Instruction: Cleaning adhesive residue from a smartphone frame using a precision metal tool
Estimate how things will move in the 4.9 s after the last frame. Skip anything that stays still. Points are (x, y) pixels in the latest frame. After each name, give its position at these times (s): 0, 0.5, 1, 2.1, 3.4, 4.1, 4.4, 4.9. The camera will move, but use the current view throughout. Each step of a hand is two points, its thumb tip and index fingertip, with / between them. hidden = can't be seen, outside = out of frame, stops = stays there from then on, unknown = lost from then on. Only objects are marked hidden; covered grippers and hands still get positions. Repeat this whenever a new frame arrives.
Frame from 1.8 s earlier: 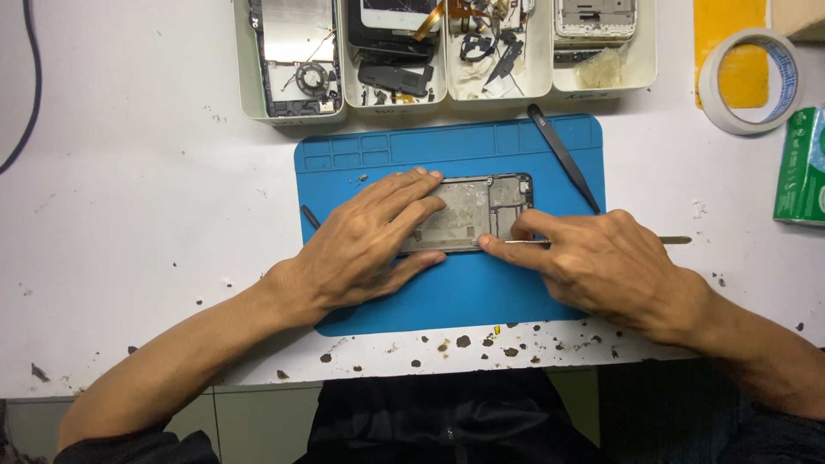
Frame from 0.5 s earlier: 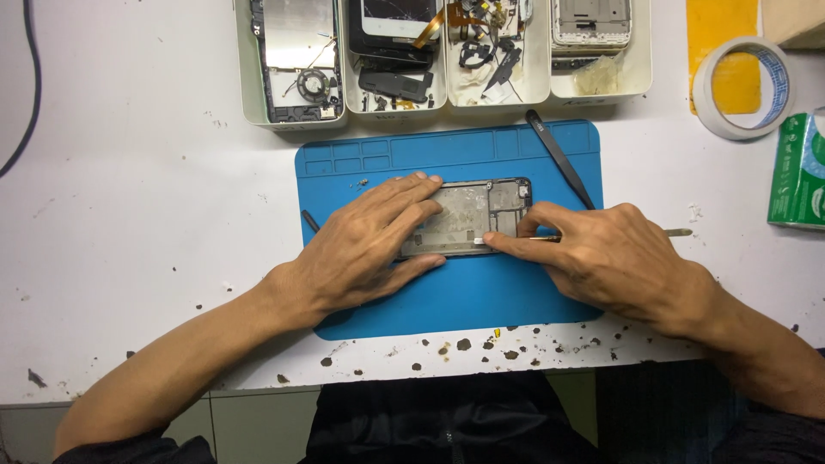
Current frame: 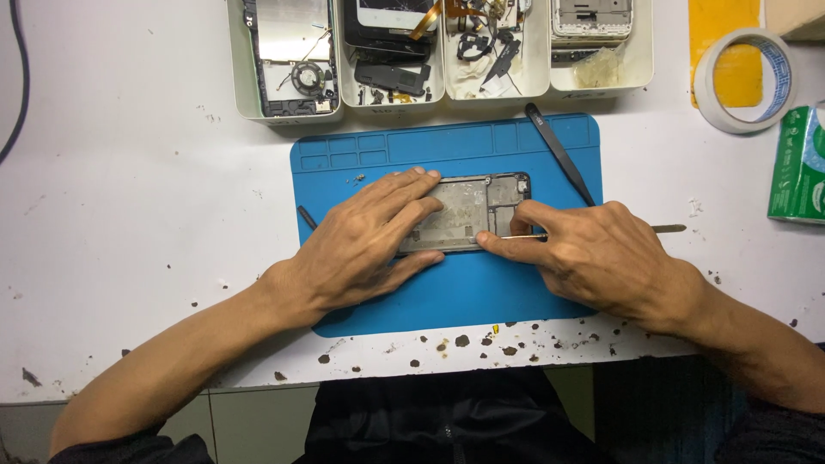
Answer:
right hand: (541, 248)/(481, 231) (554, 247)/(498, 225) (552, 243)/(494, 228) (552, 247)/(493, 230) (539, 250)/(484, 229) (545, 245)/(487, 228) (537, 244)/(480, 229) (533, 245)/(475, 229)

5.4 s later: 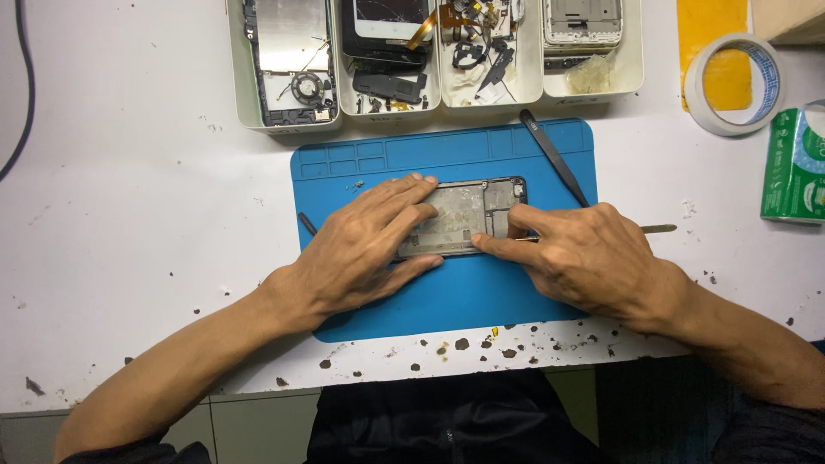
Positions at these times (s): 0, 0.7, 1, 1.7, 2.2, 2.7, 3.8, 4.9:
thin metal scraper tool: (572, 236) (584, 231) (583, 239) (579, 239) (575, 241) (572, 241) (583, 212) (584, 193)
left hand: (442, 262)/(432, 212) (442, 262)/(430, 213) (442, 261)/(430, 212) (441, 263)/(432, 212) (442, 261)/(432, 211) (443, 261)/(431, 211) (446, 256)/(443, 243) (399, 266)/(398, 238)
right hand: (531, 249)/(477, 232) (544, 252)/(484, 233) (543, 252)/(482, 236) (540, 244)/(478, 237) (542, 255)/(477, 237) (530, 247)/(474, 236) (540, 213)/(525, 179) (551, 192)/(530, 159)

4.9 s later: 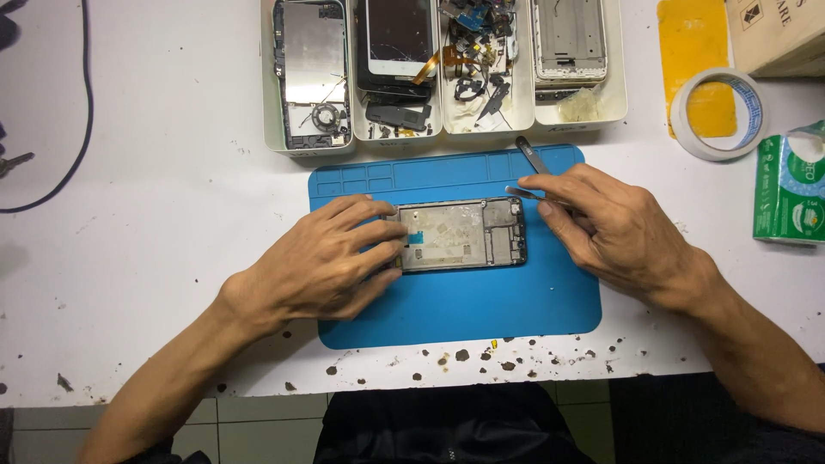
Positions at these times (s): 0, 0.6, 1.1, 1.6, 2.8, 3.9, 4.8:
thin metal scraper tool: (574, 210) (570, 222) (554, 227) (553, 227) (544, 187) (604, 188) (567, 255)
right hand: (543, 210)/(523, 179) (515, 239)/(513, 199) (469, 275)/(473, 208) (471, 279)/(471, 207) (483, 205)/(526, 200) (550, 174)/(533, 150) (519, 276)/(474, 254)

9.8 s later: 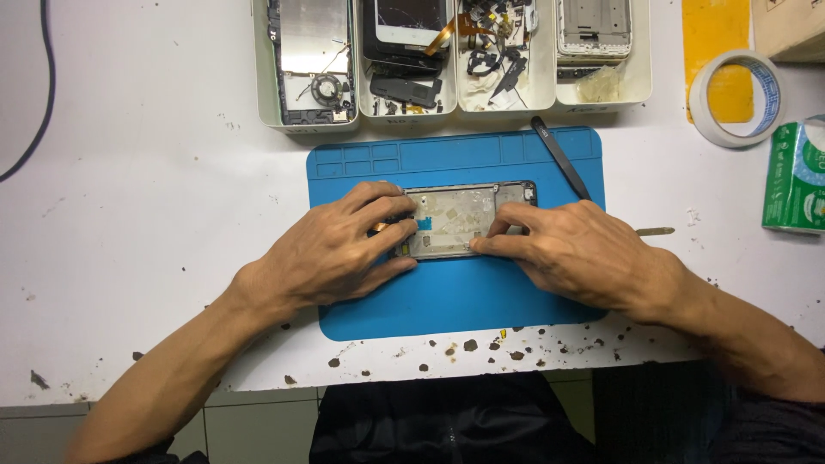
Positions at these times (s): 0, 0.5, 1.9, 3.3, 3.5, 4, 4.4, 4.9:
right hand: (517, 256)/(475, 236) (526, 257)/(482, 239) (521, 249)/(490, 251) (516, 248)/(482, 258) (514, 247)/(484, 259) (517, 252)/(488, 257) (513, 245)/(491, 251) (507, 233)/(491, 241)

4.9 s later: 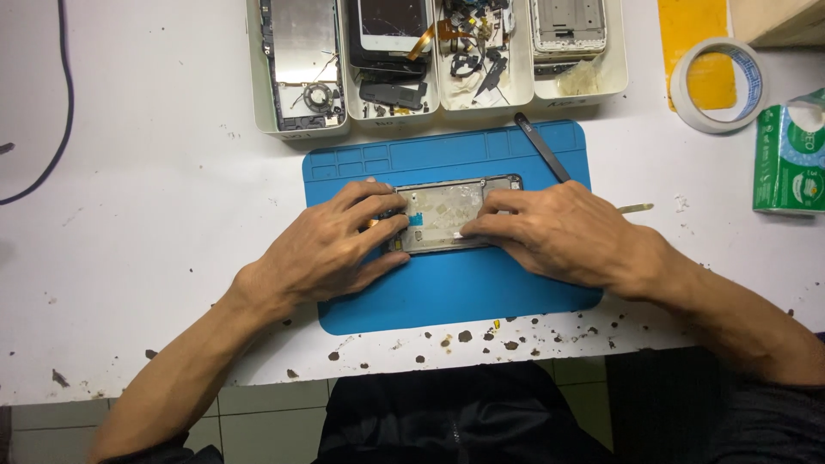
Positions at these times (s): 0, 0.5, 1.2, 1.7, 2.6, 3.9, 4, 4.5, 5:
thin metal scraper tool: (554, 222) (565, 225) (573, 211) (555, 215) (556, 212) (564, 238) (568, 238) (568, 245) (563, 248)
left hand: (407, 255)/(407, 224) (407, 254)/(406, 223) (407, 256)/(410, 222) (442, 251)/(443, 204) (428, 246)/(425, 237) (402, 266)/(403, 235) (402, 265)/(402, 235) (403, 264)/(401, 235) (409, 262)/(402, 238)
right hand: (494, 224)/(479, 232) (502, 230)/(484, 241) (501, 217)/(488, 219) (487, 225)/(471, 223) (497, 215)/(473, 213) (520, 263)/(471, 243) (526, 259)/(472, 241) (518, 257)/(469, 243) (513, 253)/(466, 244)

